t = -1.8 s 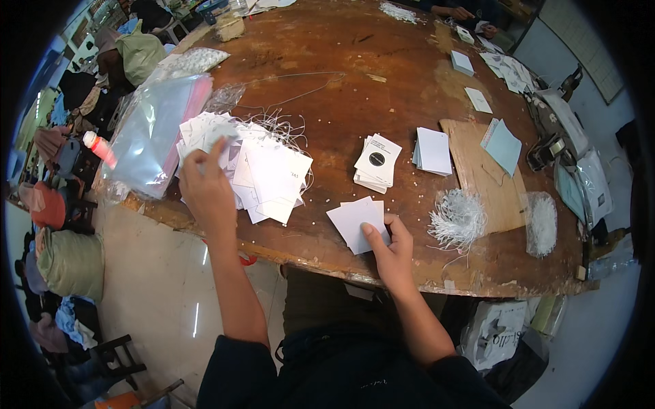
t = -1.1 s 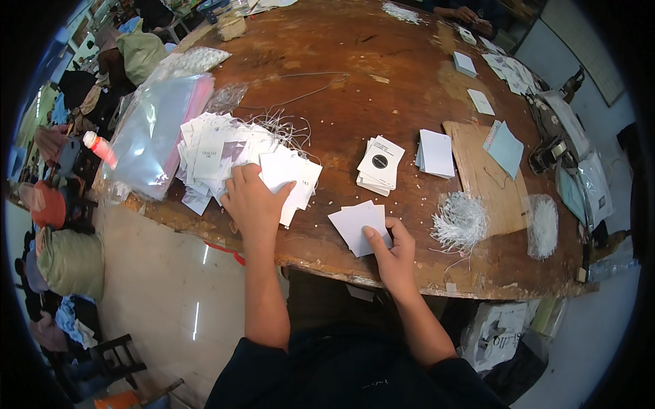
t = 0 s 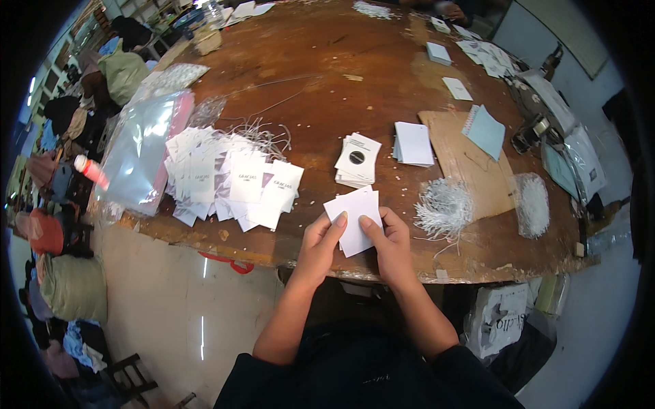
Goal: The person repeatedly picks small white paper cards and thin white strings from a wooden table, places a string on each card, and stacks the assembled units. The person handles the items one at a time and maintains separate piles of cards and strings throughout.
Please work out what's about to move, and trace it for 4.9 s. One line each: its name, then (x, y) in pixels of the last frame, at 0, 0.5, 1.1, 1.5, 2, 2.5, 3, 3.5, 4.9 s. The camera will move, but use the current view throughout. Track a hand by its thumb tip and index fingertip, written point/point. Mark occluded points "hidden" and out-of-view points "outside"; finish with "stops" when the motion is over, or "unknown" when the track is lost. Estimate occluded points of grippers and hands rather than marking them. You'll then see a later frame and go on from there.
fanned set of white cards: (354, 218) (364, 220) (366, 223) (367, 222) (367, 226) (376, 249) (363, 226) (360, 226) (276, 195)
thin white string: hidden hidden hidden hidden (465, 193) (387, 204) (380, 206) (377, 207) hidden
left hand: (344, 216)/(350, 207) (353, 214)/(356, 202) (356, 219)/(356, 203) (363, 222)/(361, 208) (363, 227)/(361, 214) (371, 248)/(377, 229) (361, 225)/(358, 209) (361, 227)/(359, 214) (201, 161)/(183, 152)
right hand: (364, 216)/(359, 216) (367, 226)/(374, 216) (369, 226)/(375, 213) (400, 218)/(409, 203) (474, 172)/(472, 177) (404, 210)/(403, 212) (390, 213)/(388, 218) (383, 213)/(383, 211) (262, 225)/(285, 186)

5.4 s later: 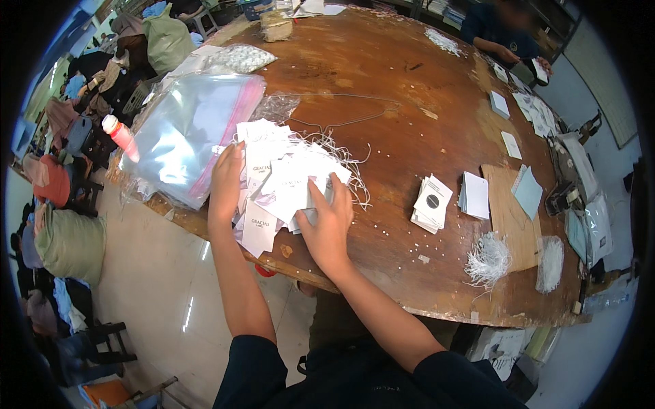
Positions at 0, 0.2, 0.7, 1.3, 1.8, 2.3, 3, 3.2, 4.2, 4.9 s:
card with black circle: (433, 200) (433, 200) (433, 200) (433, 200) (430, 193) (434, 189) (432, 202) (430, 198) (457, 205) (457, 212)
white tag card: (475, 194) (475, 194) (475, 194) (475, 194) (474, 193) (468, 189) (474, 187) (473, 193) (438, 217) (433, 226)
left hand: (236, 149)/(243, 141) (257, 166)/(246, 151) (254, 154)/(238, 145) (397, 210)/(387, 197) (432, 203)/(412, 187) (435, 197)/(424, 174) (426, 197)/(419, 188) (423, 197)/(416, 185) (443, 217)/(434, 200) (439, 220)/(430, 204)
right hand: (299, 214)/(310, 183) (302, 215)/(311, 185) (315, 197)/(310, 169) (414, 261)/(416, 248) (469, 206)/(478, 199) (461, 204)/(473, 200) (468, 203)/(478, 199) (463, 219)/(477, 209) (430, 248)/(450, 227) (483, 233)/(488, 230)

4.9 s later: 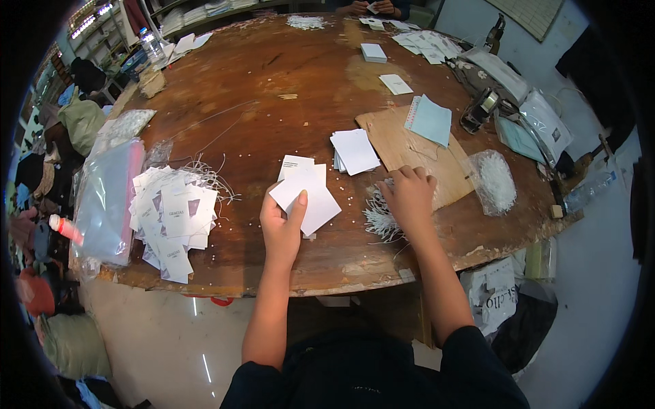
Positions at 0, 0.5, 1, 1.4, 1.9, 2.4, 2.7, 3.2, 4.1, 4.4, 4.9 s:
card with black circle: (317, 177) (333, 207) (357, 220) (330, 195) (334, 208) (328, 209) hidden hidden hidden hidden hidden
white tag card: (306, 201) (317, 229) (338, 241) (320, 221) (320, 231) (313, 230) (313, 228) (308, 231) (205, 233) stops
thin white string: hidden (420, 181) (335, 188) (346, 208) (335, 206) (330, 206) (330, 205) hidden hidden hidden hidden
left hand: (303, 194)/(294, 182) (315, 222)/(310, 210) (331, 229)/(333, 209) (311, 213)/(314, 199) (320, 225)/(315, 214) (320, 228)/(315, 216) (321, 230)/(315, 215) (319, 242)/(327, 233) (311, 180)/(286, 174) stops
right hand: (387, 183)/(391, 179) (427, 150)/(421, 148) (349, 192)/(343, 170) (356, 209)/(355, 212) (345, 203)/(342, 199) (331, 213)/(337, 210) (331, 211)/(336, 208) (334, 210)/(339, 219) (350, 171)/(367, 157) stops

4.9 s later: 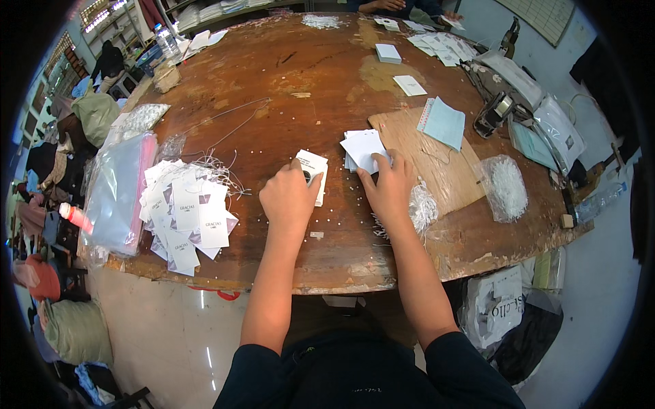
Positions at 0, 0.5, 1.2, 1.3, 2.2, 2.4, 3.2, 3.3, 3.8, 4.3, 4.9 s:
card with black circle: (310, 169) (303, 167) (291, 185) (286, 188) (356, 174) (374, 173) (400, 181) (399, 182) (401, 189) (407, 200) (423, 237)
white tag card: (364, 152) (365, 152) (312, 194) (315, 197) (340, 204) (359, 202) (381, 208) (380, 208) (380, 216) (384, 225) (392, 248)
thin white string: hidden hidden hidden hidden hidden hidden hidden hidden (423, 193) (444, 190) (425, 202)
left hand: (318, 178)/(295, 175) (312, 166)/(291, 151) (284, 190)/(306, 173) (286, 192)/(309, 177) (324, 197)/(323, 181) (340, 192)/(337, 176) (366, 198)/(359, 182) (366, 198)/(359, 182) (367, 205)/(364, 194) (372, 214)/(372, 201) (389, 241)/(396, 225)
right hand: (362, 172)/(375, 158) (365, 170)/(376, 159) (322, 233)/(327, 205) (323, 234)/(328, 206) (358, 240)/(375, 208) (406, 207)/(413, 202) (418, 204)/(422, 206) (420, 202)/(423, 203) (431, 201)/(429, 195) (452, 194)/(443, 187) (439, 193)/(423, 187)

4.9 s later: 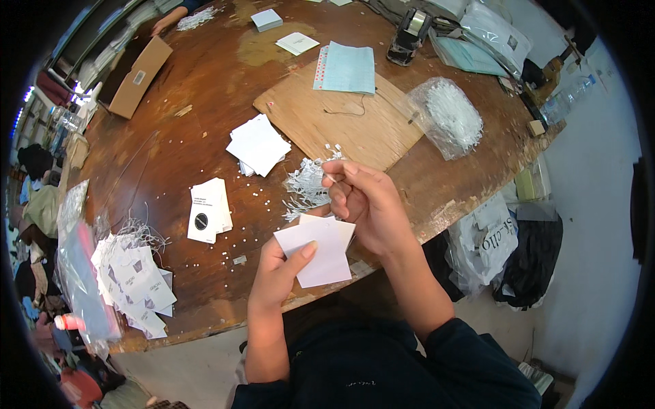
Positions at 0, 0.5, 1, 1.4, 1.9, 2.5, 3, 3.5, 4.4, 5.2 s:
card with black circle: (345, 231) (356, 255) (283, 209) (272, 212) hidden hidden hidden hidden hidden hidden
white tag card: (315, 253) (321, 272) (266, 246) (256, 250) (256, 241) (156, 281) stops
thin white string: (335, 184) (338, 209) (283, 204) (270, 211) hidden hidden hidden hidden hidden hidden
card with black circle: (204, 216) (204, 216) (204, 216) (204, 216) (204, 216) (204, 216) (208, 212) (190, 215) (202, 210) (185, 203)
white tag card: (259, 145) (259, 145) (259, 145) (259, 145) (259, 145) (252, 142) (264, 138) (261, 138) (256, 143) (242, 145)
left hand: (310, 244)/(317, 218) (320, 262)/(330, 242) (264, 235)/(265, 218) (269, 237)/(263, 218) (279, 247)/(274, 233) (147, 266)/(135, 255) (226, 223)/(199, 214) (208, 223)/(180, 216) (214, 219)/(192, 213) (187, 215)/(175, 200)
right hand: (348, 167)/(326, 167) (344, 147)/(336, 140) (286, 213)/(285, 215) (276, 222)/(279, 220) (274, 220)/(280, 223) (246, 155)/(258, 154) (267, 168)/(277, 146) (262, 164)/(276, 142) (260, 169)/(271, 147) (250, 173)/(263, 149)

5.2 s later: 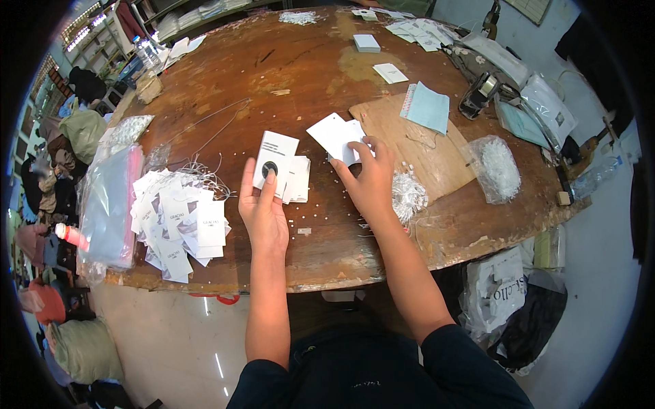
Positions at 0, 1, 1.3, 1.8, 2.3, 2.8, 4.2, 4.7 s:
card with black circle: (274, 164) (287, 181) (288, 183) (278, 164) (280, 163) (277, 163) (339, 194) (330, 187)
white tag card: (335, 138) (353, 141) (357, 136) (302, 181) (300, 183) (298, 184) (330, 220) (321, 215)
left hand: (272, 174)/(259, 160) (283, 186)/(280, 169) (283, 188)/(280, 172) (272, 177)/(282, 162) (289, 179)/(287, 163) (288, 178)/(284, 164) (318, 208)/(321, 188) (309, 206)/(314, 190)
right hand: (337, 163)/(353, 147) (354, 156)/(367, 146) (358, 154)/(372, 142) (309, 216)/(314, 186) (310, 217)/(313, 186) (315, 217)/(319, 185) (330, 206)/(312, 182) (328, 207)/(328, 203)

